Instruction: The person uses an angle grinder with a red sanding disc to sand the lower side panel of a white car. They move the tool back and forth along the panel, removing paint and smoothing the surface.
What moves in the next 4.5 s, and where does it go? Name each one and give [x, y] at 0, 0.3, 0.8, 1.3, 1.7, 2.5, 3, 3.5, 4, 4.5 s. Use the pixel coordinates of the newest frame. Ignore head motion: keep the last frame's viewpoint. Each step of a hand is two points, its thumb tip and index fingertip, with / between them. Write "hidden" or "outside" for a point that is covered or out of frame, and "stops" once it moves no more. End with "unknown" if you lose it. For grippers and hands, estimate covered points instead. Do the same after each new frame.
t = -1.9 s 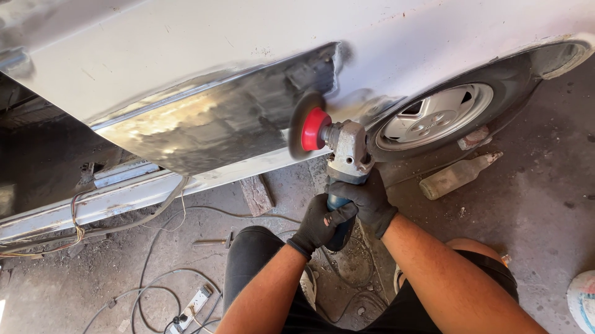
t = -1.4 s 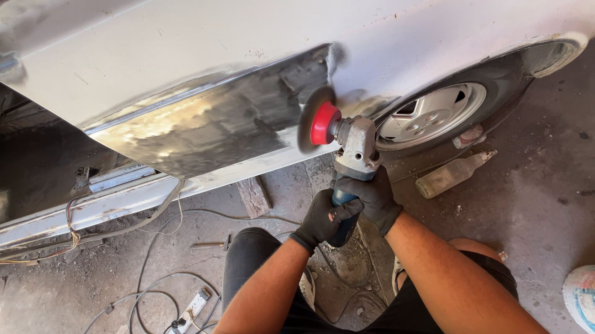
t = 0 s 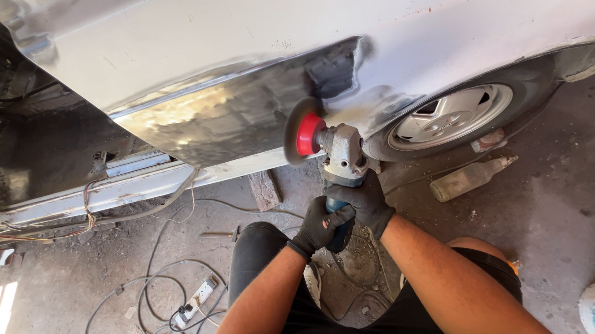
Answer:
angle grinder with red sanding disc: [340, 160] [348, 159] [354, 159] [361, 157] [368, 154] [354, 157] [336, 162] [355, 159] [383, 149] [280, 168]
left hand: [348, 215]/[351, 216] [354, 214]/[357, 215] [357, 215]/[362, 215] [361, 213]/[367, 213] [366, 210]/[373, 210] [355, 215]/[364, 213] [344, 221]/[355, 217] [357, 217]/[368, 213] [370, 198]/[381, 194] [311, 225]/[328, 214]
right hand: [326, 191]/[335, 165] [334, 188]/[343, 163] [335, 191]/[346, 165] [339, 187]/[350, 164] [342, 185]/[355, 164] [338, 186]/[346, 162] [323, 193]/[330, 167] [338, 189]/[347, 165] [360, 175]/[370, 159] [276, 200]/[280, 180]

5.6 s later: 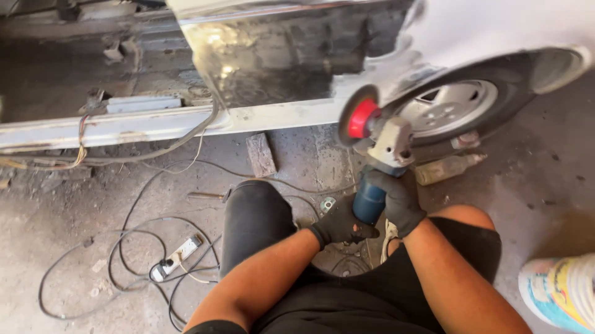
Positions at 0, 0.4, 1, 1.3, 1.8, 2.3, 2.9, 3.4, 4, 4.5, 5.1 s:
angle grinder with red sanding disc: [384, 150] [373, 147] [372, 120] [368, 120] [366, 122] [371, 121] [379, 120] [387, 119] [367, 123] [372, 123] [385, 120]
left hand: [382, 236]/[370, 207] [374, 231]/[364, 208] [381, 188]/[366, 170] [379, 186]/[365, 170] [377, 187]/[363, 172] [380, 185]/[367, 171] [384, 184]/[372, 169] [385, 181]/[375, 167] [376, 183]/[366, 171] [377, 183]/[368, 171] [384, 179]/[376, 167]
right hand: [360, 173]/[369, 161] [350, 170]/[360, 162] [356, 145]/[361, 132] [352, 146]/[361, 130] [349, 146]/[358, 130] [353, 145]/[361, 131] [365, 141]/[368, 130] [370, 141]/[372, 132] [349, 149]/[355, 136] [353, 146]/[359, 136] [378, 139]/[374, 130]

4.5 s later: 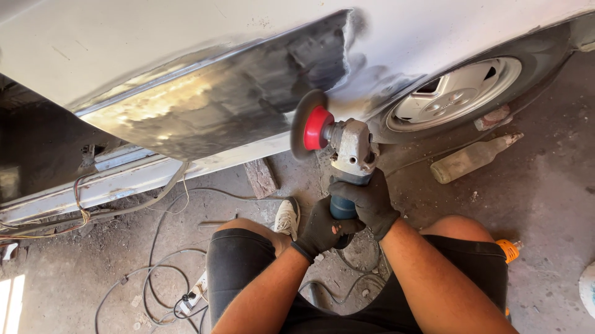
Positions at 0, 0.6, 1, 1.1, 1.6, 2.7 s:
angle grinder with red sanding disc: [349, 154] [362, 150] [360, 153] [353, 153] [341, 158] [365, 152]
right hand: [327, 190]/[334, 173] [353, 180]/[350, 166] [351, 183]/[347, 172] [348, 182]/[341, 172] [323, 194]/[329, 178] [347, 182]/[353, 172]

